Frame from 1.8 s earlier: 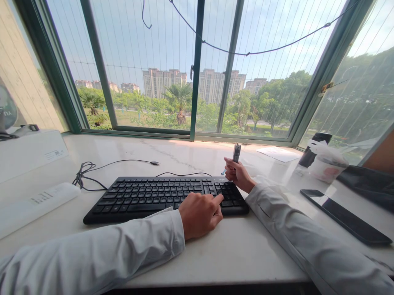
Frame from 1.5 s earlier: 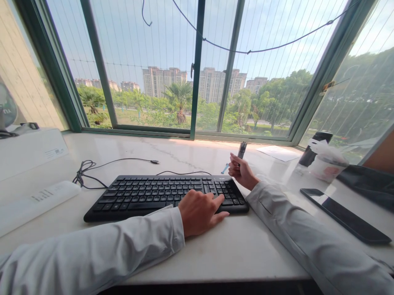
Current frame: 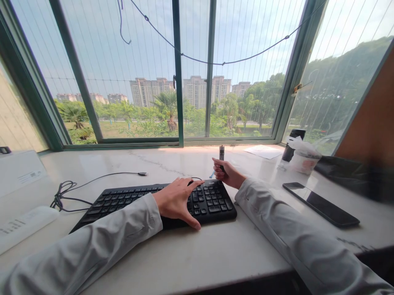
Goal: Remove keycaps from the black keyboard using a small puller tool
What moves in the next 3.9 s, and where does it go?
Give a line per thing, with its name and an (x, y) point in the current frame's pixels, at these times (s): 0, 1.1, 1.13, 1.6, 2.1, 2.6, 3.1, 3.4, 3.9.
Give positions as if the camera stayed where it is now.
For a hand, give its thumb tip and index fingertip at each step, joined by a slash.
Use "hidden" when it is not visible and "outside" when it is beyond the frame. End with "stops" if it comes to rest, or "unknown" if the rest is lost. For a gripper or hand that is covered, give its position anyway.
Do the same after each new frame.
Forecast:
black keycap puller tool: (222, 160) (213, 164) (213, 164) (213, 164) (220, 164) stops
right hand: (212, 158)/(220, 167) (205, 164)/(210, 171) (205, 164)/(210, 171) (206, 164)/(211, 172) (211, 164)/(220, 174) (212, 167)/(222, 175) (209, 170)/(220, 177) (211, 169)/(221, 177) (212, 164)/(220, 178)

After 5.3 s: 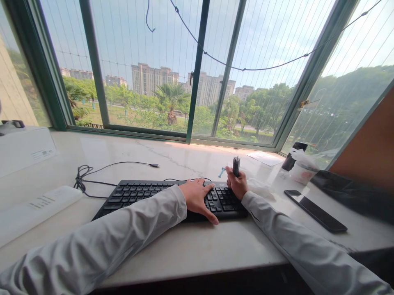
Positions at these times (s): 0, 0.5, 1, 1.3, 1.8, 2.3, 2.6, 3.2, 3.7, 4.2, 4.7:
black keycap puller tool: (236, 169) (237, 169) (238, 169) (242, 168) (243, 165) (237, 164) (231, 177) (221, 173) (225, 172) (226, 168) (227, 168)
small black keycap: hidden hidden hidden hidden hidden hidden hidden hidden (218, 185) (219, 185) (208, 161)

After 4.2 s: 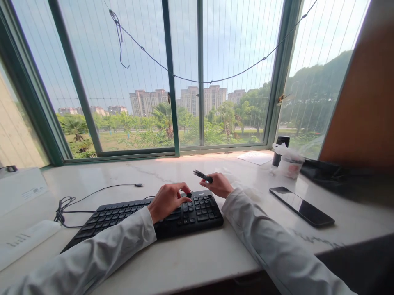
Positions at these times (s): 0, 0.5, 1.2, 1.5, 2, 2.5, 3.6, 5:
black keycap puller tool: (204, 176) (209, 175) (212, 174) (212, 175) (211, 175) (211, 175) (214, 170) (216, 174)
small black keycap: (189, 195) (187, 172) hidden hidden hidden hidden (195, 167) (195, 167)
left hand: (191, 199)/(189, 195) (190, 177)/(188, 174) (196, 167)/(194, 165) (197, 167)/(195, 165) (197, 168)/(196, 165) (198, 167)/(196, 166) (211, 198)/(208, 184) (210, 226)/(204, 191)
right hand: (200, 183)/(202, 186) (211, 179)/(214, 180) (217, 178)/(218, 180) (217, 179)/(218, 181) (217, 179)/(218, 181) (217, 180)/(217, 181) (210, 171)/(211, 178) (206, 174)/(210, 180)

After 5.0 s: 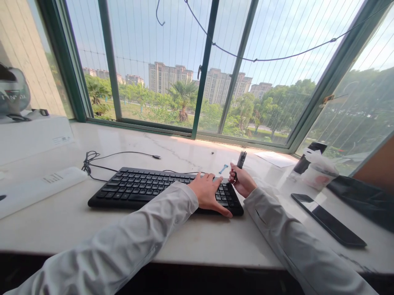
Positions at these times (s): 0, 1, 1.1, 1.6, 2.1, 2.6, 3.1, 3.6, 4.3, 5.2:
black keycap puller tool: (240, 165) (238, 164) (238, 165) (241, 164) (241, 165) (239, 165) (236, 164) (231, 164) stops
right hand: (229, 163)/(232, 169) (228, 165)/(231, 170) (229, 165)/(232, 170) (231, 165)/(234, 168) (233, 165)/(234, 168) (232, 166)/(234, 168) (230, 166)/(233, 168) (226, 162)/(230, 171) (223, 162)/(228, 170) (225, 172)/(226, 171)

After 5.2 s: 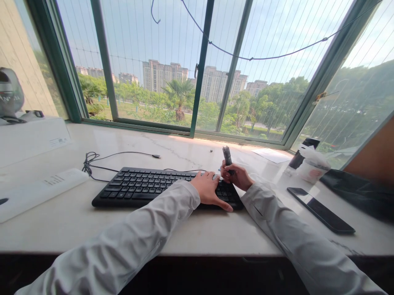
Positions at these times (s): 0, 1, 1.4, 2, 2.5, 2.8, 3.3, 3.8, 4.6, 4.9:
black keycap puller tool: (229, 161) (229, 160) (229, 159) (229, 160) (229, 159) (228, 158) (219, 159) (227, 161) (236, 161) (236, 162)
right hand: (225, 169)/(226, 169) (226, 158)/(226, 169) (227, 158)/(224, 171) (226, 159)/(227, 171) (225, 158)/(227, 170) (225, 158)/(226, 170) (214, 158)/(219, 170) (218, 160)/(225, 167) (227, 160)/(230, 165) (228, 161)/(230, 165)

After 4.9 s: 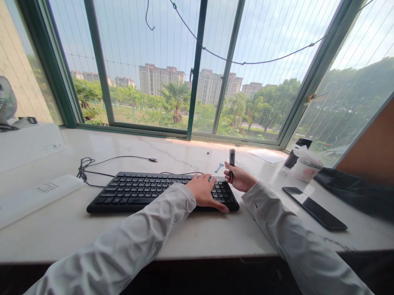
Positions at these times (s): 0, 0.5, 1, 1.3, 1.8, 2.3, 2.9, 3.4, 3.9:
black keycap puller tool: (232, 163) (232, 162) (233, 162) (233, 162) (233, 162) (225, 162) (226, 161) (226, 162) (220, 165)
right hand: (224, 162)/(226, 167) (223, 163)/(225, 167) (223, 161)/(225, 167) (223, 161)/(226, 167) (223, 162)/(227, 167) (217, 162)/(223, 169) (218, 161)/(220, 170) (218, 163)/(222, 172) (213, 169)/(220, 176)

